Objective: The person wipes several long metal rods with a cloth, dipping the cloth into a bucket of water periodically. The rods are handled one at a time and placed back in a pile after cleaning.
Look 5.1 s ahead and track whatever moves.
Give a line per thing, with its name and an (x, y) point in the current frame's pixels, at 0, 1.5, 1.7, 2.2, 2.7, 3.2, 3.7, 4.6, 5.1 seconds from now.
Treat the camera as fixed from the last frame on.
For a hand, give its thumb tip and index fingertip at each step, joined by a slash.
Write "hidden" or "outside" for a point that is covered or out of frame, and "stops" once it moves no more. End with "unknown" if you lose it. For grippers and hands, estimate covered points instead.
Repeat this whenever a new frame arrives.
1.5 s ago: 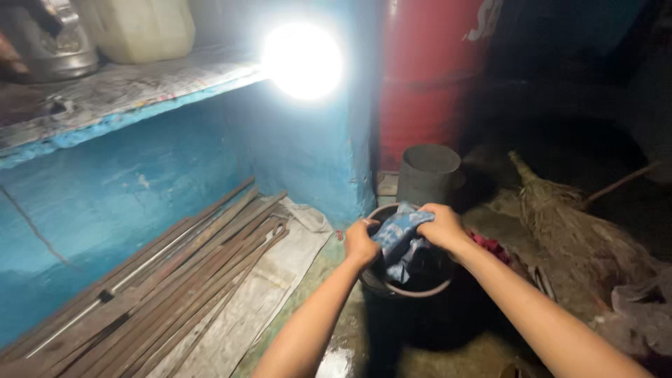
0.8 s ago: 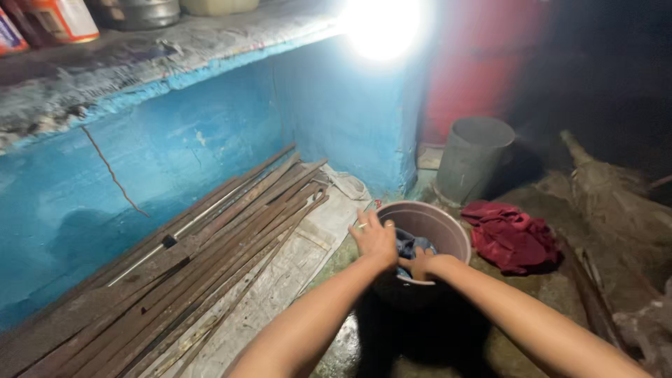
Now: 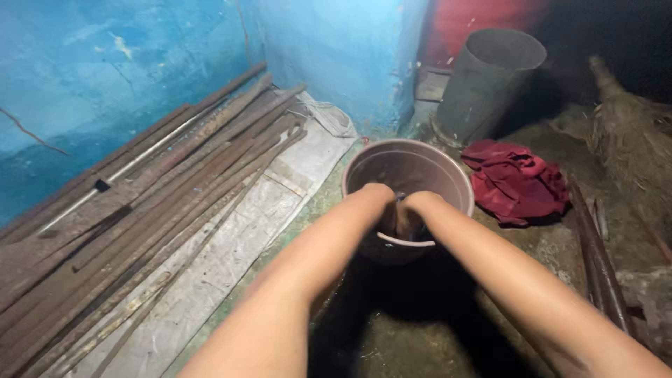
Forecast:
blue cloth: (400, 210) (410, 181) (419, 152) (417, 165) (399, 185) (390, 199) (399, 190) (377, 203) (385, 206)
left hand: (388, 233)/(383, 228) (411, 139)/(412, 146) (410, 87)/(405, 107) (430, 109)/(413, 124) (418, 140)/(400, 149) (368, 140)/(374, 156) (414, 152)/(402, 145) (394, 137)/(383, 155) (384, 134)/(382, 154)
right hand: (399, 231)/(400, 223) (414, 164)/(404, 163) (413, 123)/(403, 133) (441, 105)/(398, 128) (409, 153)/(386, 164) (387, 160)/(369, 180) (392, 173)/(373, 180) (368, 202)/(368, 204) (370, 204)/(378, 203)

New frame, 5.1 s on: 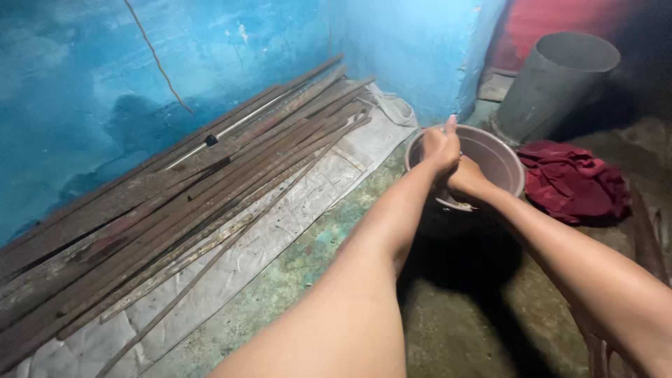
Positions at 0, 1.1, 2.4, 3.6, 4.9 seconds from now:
blue cloth: (446, 178) (509, 122) (352, 125) (363, 183) (493, 265)
thin metal rod with hooked ends: (239, 233) (239, 233) hidden (283, 193) (272, 191)
pinkish-brown plastic bucket: (464, 181) (457, 168) (514, 135) stops
left hand: (453, 115)/(446, 136) (519, 99)/(488, 74) (338, 65)/(364, 92) (296, 189)/(290, 197) (331, 215)/(321, 211)
right hand: (434, 174)/(440, 175) (494, 162)/(487, 167) (361, 130)/(368, 74) (379, 179)/(358, 163) (467, 266)/(467, 239)

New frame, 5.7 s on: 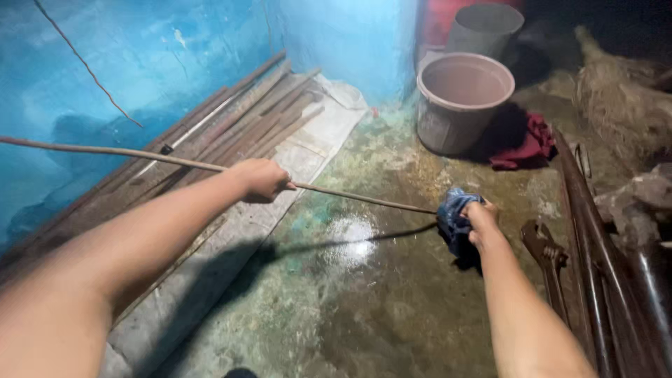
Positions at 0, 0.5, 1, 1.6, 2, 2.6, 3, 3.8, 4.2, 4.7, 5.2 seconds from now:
blue cloth: (458, 219) (481, 201) (441, 228) (414, 216) (339, 206) (342, 219) (318, 205) (271, 209) (281, 219) (262, 219) (378, 158)
thin metal rod with hooked ends: (239, 173) (240, 179) (236, 181) (257, 205) (255, 198) (282, 181) (295, 184) (324, 190) (336, 198) (330, 194) (341, 195)
left hand: (286, 192)/(277, 192) (293, 196)/(283, 193) (296, 198)/(286, 199) (329, 207)/(309, 210) (346, 195)/(325, 193) (338, 201)/(306, 188) (381, 208)/(384, 198) (259, 179)/(261, 176) (268, 180)/(285, 168) (275, 234)/(259, 216) (359, 187)/(360, 150)
right hand: (462, 206)/(461, 201) (482, 184)/(470, 177) (397, 226)/(396, 206) (418, 222)/(418, 197) (325, 227)/(329, 183) (399, 220)/(398, 210) (394, 209)/(393, 204) (424, 221)/(425, 210) (347, 206)/(357, 204) (347, 206)/(359, 205) (359, 203)/(366, 200)

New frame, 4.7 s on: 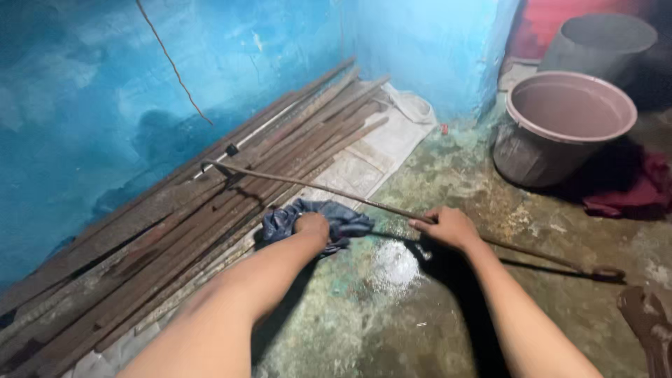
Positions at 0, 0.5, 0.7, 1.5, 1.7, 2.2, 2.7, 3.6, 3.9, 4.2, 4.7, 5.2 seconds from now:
blue cloth: (320, 225) (459, 182) (438, 213) (360, 192) (336, 193) (303, 189) (400, 218) (268, 245) (252, 233) (255, 209) (252, 193) (252, 214)
thin metal rod with hooked ends: (394, 210) (404, 212) (414, 216) (413, 214) (418, 203) (419, 194) (448, 219) (418, 217) (417, 205) (420, 199) (422, 203) (416, 213)
left hand: (331, 242)/(317, 221) (432, 211)/(440, 171) (411, 252)/(428, 198) (334, 207)/(349, 170) (355, 211)/(383, 188) (300, 179)/(306, 160) (418, 230)/(416, 218) (271, 221)/(274, 212) (274, 209)/(265, 193) (257, 163)/(248, 159) (231, 153)/(217, 152) (220, 203)/(217, 193)
right hand: (412, 226)/(424, 226) (424, 223)/(431, 220) (429, 228)/(438, 224) (432, 229)/(443, 227) (434, 221)/(442, 213) (459, 215)/(464, 211) (436, 222)/(442, 217) (437, 226)/(444, 221) (432, 218)/(439, 212) (433, 212)/(439, 204) (440, 207)/(451, 206) (441, 218)/(449, 211)

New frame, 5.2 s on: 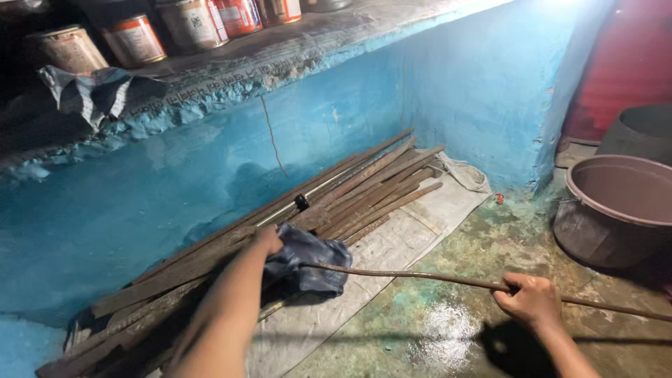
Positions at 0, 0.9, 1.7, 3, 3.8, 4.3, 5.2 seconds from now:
blue cloth: (310, 260) (458, 301) outside outside (665, 286) (485, 227) (365, 243)
thin metal rod with hooked ends: (472, 282) (503, 316) outside outside hidden hidden hidden
left hand: (284, 247)/(282, 238) (535, 282)/(511, 299) outside outside outside (487, 208)/(460, 176) (307, 247)/(312, 235)
right hand: (499, 291)/(509, 285) (538, 329)/(529, 314) outside outside outside/(656, 279) (485, 200)/(470, 202) (365, 231)/(367, 229)

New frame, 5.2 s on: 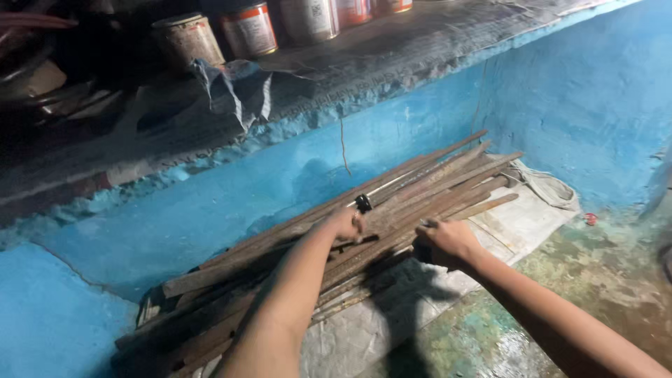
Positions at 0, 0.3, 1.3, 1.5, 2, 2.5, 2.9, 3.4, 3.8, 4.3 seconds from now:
blue cloth: (426, 246) (428, 249) (536, 284) (639, 319) (643, 328) outside (546, 311) (618, 315) (577, 289) (523, 293)
short flat metal bar with chipped paint: (352, 299) (344, 301) (450, 295) (510, 295) (493, 304) (500, 315) (517, 315) (509, 308) (573, 318) (551, 277)
left hand: (366, 244)/(371, 232) (372, 292)/(367, 282) (514, 276)/(507, 283) (517, 311)/(487, 307) (496, 314)/(473, 301) (476, 319)/(460, 307) (494, 322)/(481, 308) (509, 312)/(478, 311) (523, 301)/(516, 292) (586, 223)/(565, 222)
right hand: (428, 234)/(429, 232) (427, 239)/(435, 240) (546, 290)/(538, 250) (647, 329)/(648, 290) (651, 330)/(657, 307) outside (545, 358)/(534, 314) (661, 325)/(628, 304) (585, 291)/(595, 277) (536, 315)/(552, 294)

